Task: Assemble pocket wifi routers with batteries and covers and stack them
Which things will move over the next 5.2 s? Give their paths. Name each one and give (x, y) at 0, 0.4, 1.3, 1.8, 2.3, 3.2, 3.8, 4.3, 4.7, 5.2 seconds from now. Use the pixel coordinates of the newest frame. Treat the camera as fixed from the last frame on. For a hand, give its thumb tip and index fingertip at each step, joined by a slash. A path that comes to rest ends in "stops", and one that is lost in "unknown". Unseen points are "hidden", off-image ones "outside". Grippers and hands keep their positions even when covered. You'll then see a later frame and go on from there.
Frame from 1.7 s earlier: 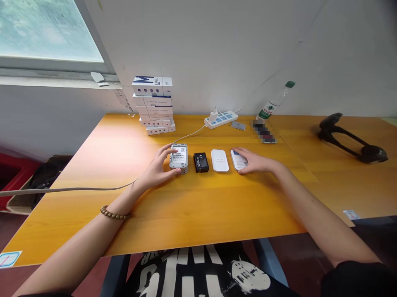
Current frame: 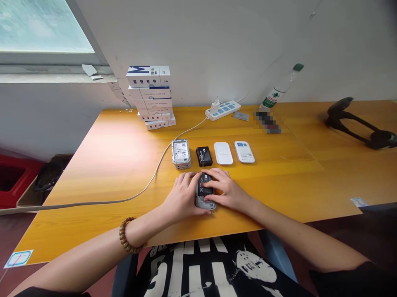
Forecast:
pocket wifi router body: (207, 196) (204, 195) (206, 192) (206, 191) (206, 190) (205, 187) (196, 185) (198, 175) stops
white router back cover: (223, 153) (223, 153) (221, 153) (206, 186) (206, 188) (205, 186) (196, 184) (198, 174) stops
left hand: (210, 214)/(204, 173) (211, 211)/(205, 176) (207, 214)/(202, 183) (206, 208)/(200, 172) (206, 209)/(203, 174) (203, 186)/(198, 167) (190, 166)/(185, 179) (202, 180)/(200, 192) (199, 175)/(194, 191) (202, 180)/(200, 189)
right hand: (204, 198)/(201, 189) (209, 206)/(199, 191) (219, 165)/(212, 142) (211, 209)/(208, 180) (214, 206)/(201, 175) (204, 173)/(201, 180) (199, 200)/(203, 204) (204, 179)/(207, 195) (200, 183)/(203, 191) (204, 176)/(207, 191)

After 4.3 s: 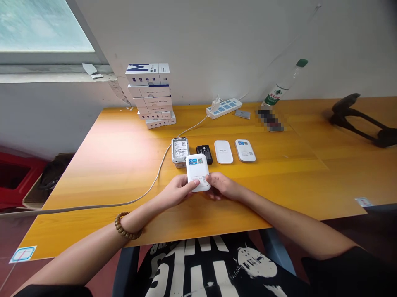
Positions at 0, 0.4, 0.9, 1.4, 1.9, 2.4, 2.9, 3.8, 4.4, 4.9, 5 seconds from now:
pocket wifi router body: (198, 174) (198, 172) (198, 172) (202, 178) (249, 147) stops
pocket wifi router body: (180, 149) (180, 149) (180, 149) (180, 149) (180, 149) (180, 149) (181, 150) (195, 172) (204, 193) stops
black battery: (205, 152) (205, 152) (205, 152) (205, 152) (205, 152) (205, 152) (205, 152) (203, 152) (204, 181) stops
white router back cover: (198, 172) (198, 170) (198, 170) (202, 176) (249, 145) (248, 148) stops
left hand: (202, 179)/(200, 191) (199, 174)/(194, 189) (201, 179)/(200, 188) (201, 180)/(197, 196) (181, 166)/(180, 171) (183, 165)/(175, 149) (185, 165)/(176, 155) (199, 189)/(186, 173) (208, 211)/(202, 173) (209, 210)/(204, 169) (209, 210)/(205, 169)
right hand: (204, 178)/(207, 194) (200, 182)/(203, 190) (204, 175)/(207, 190) (201, 198)/(199, 157) (252, 159)/(241, 130) (251, 162)/(240, 135) (249, 161)/(239, 135) (207, 164)/(195, 145) (207, 196)/(201, 181) (209, 203)/(199, 188) (210, 204)/(198, 188)

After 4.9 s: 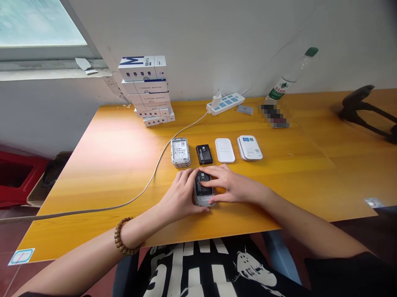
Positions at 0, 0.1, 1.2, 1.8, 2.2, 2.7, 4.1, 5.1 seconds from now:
pocket wifi router body: (204, 193) (204, 193) (205, 190) (202, 194) (205, 191) (205, 191) (202, 195) (197, 184)
white router back cover: (225, 149) (225, 149) (224, 150) (209, 179) (205, 187) (205, 189) (202, 193) (197, 182)
left hand: (209, 211)/(204, 169) (209, 211)/(205, 169) (209, 216)/(202, 178) (209, 213)/(201, 177) (209, 213)/(202, 174) (208, 214)/(204, 176) (198, 186)/(188, 194) (196, 177)/(189, 193)
right hand: (209, 204)/(199, 189) (210, 206)/(198, 188) (228, 165)/(214, 140) (216, 203)/(203, 169) (212, 209)/(201, 176) (211, 208)/(199, 179) (204, 186)/(208, 189) (201, 198)/(197, 194)

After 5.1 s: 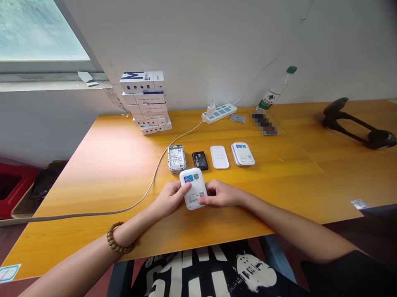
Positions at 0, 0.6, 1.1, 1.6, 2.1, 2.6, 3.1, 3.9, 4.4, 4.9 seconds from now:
pocket wifi router body: (194, 190) (197, 193) (245, 151) stops
pocket wifi router body: (177, 158) (177, 158) (177, 158) (177, 159) (177, 158) (197, 192) (200, 197) (203, 197) (204, 195) (203, 193)
black battery: (200, 160) (200, 160) (200, 160) (200, 160) (200, 160) (200, 161) (201, 163) (201, 188) (204, 192) (198, 192)
white router back cover: (194, 188) (197, 191) (245, 149) stops
left hand: (192, 183)/(186, 199) (195, 182)/(186, 199) (178, 175)/(175, 184) (181, 171)/(172, 154) (182, 170)/(172, 150) (202, 213)/(198, 180) (200, 224)/(201, 185) (202, 215)/(199, 183) (204, 212)/(202, 178) (201, 215)/(201, 183)
right hand: (197, 204)/(193, 200) (204, 206)/(188, 175) (247, 165)/(234, 138) (251, 165)/(236, 141) (249, 166)/(237, 137) (201, 170)/(193, 155) (204, 172)/(195, 158) (204, 200)/(198, 192) (207, 216)/(197, 199) (224, 171)/(209, 149)

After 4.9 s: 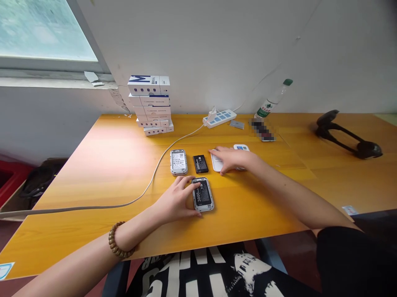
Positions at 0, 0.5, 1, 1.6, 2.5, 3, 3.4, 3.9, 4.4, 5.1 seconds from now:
pocket wifi router body: (203, 195) (198, 197) (201, 193) (200, 193) (195, 195) (198, 184) (193, 198) (197, 200) (248, 149) (246, 154)
white router back cover: (217, 162) (201, 187) (200, 190) (201, 190) (196, 192) (199, 182) (194, 196) (198, 198) (248, 148) (246, 152)
left hand: (200, 216)/(200, 185) (200, 214)/(197, 172) (201, 214)/(199, 174) (197, 208)/(201, 180) (188, 182)/(183, 192) (197, 189)/(193, 201) (190, 180)/(184, 197) (195, 181)/(183, 198) (182, 173)/(182, 171) (182, 174)/(175, 167)
right hand: (223, 174)/(209, 152) (208, 207)/(198, 171) (206, 213)/(196, 182) (203, 175)/(202, 183) (196, 206)/(199, 204) (200, 192)/(195, 194) (197, 209)/(190, 177) (200, 216)/(187, 178) (248, 160)/(241, 136) (246, 166)/(237, 143)

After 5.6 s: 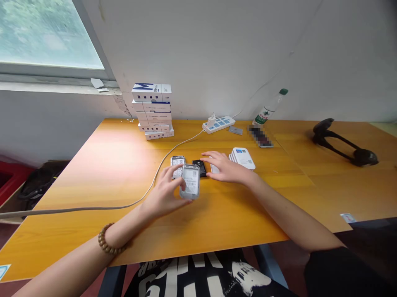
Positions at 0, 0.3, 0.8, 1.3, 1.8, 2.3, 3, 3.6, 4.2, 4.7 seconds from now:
pocket wifi router body: (190, 181) (197, 202) (194, 201) (194, 200) (194, 199) (194, 198) (196, 198) (196, 198) (196, 203) (196, 199)
black battery: (200, 167) (199, 168) (195, 193) (194, 193) (194, 193) (194, 195) (197, 196) (197, 196) hidden hidden
white router back cover: (215, 168) (215, 168) (215, 168) (215, 168) (215, 168) (215, 168) (214, 162) (215, 163) (203, 188) (198, 193)
left hand: (189, 198)/(183, 191) (195, 222)/(190, 210) (199, 221)/(195, 193) (199, 216)/(195, 182) (200, 215)/(195, 178) (198, 210)/(195, 185) (199, 221)/(196, 187) (198, 219)/(197, 186) (198, 217)/(195, 184) (201, 221)/(195, 179)
right hand: (207, 175)/(198, 162) (201, 177)/(192, 164) (199, 208)/(193, 191) (198, 209)/(189, 193) (201, 214)/(189, 191) (204, 219)/(191, 197) (211, 177)/(209, 162) (214, 172)/(210, 167) (205, 188)/(206, 180) (198, 195)/(209, 201)

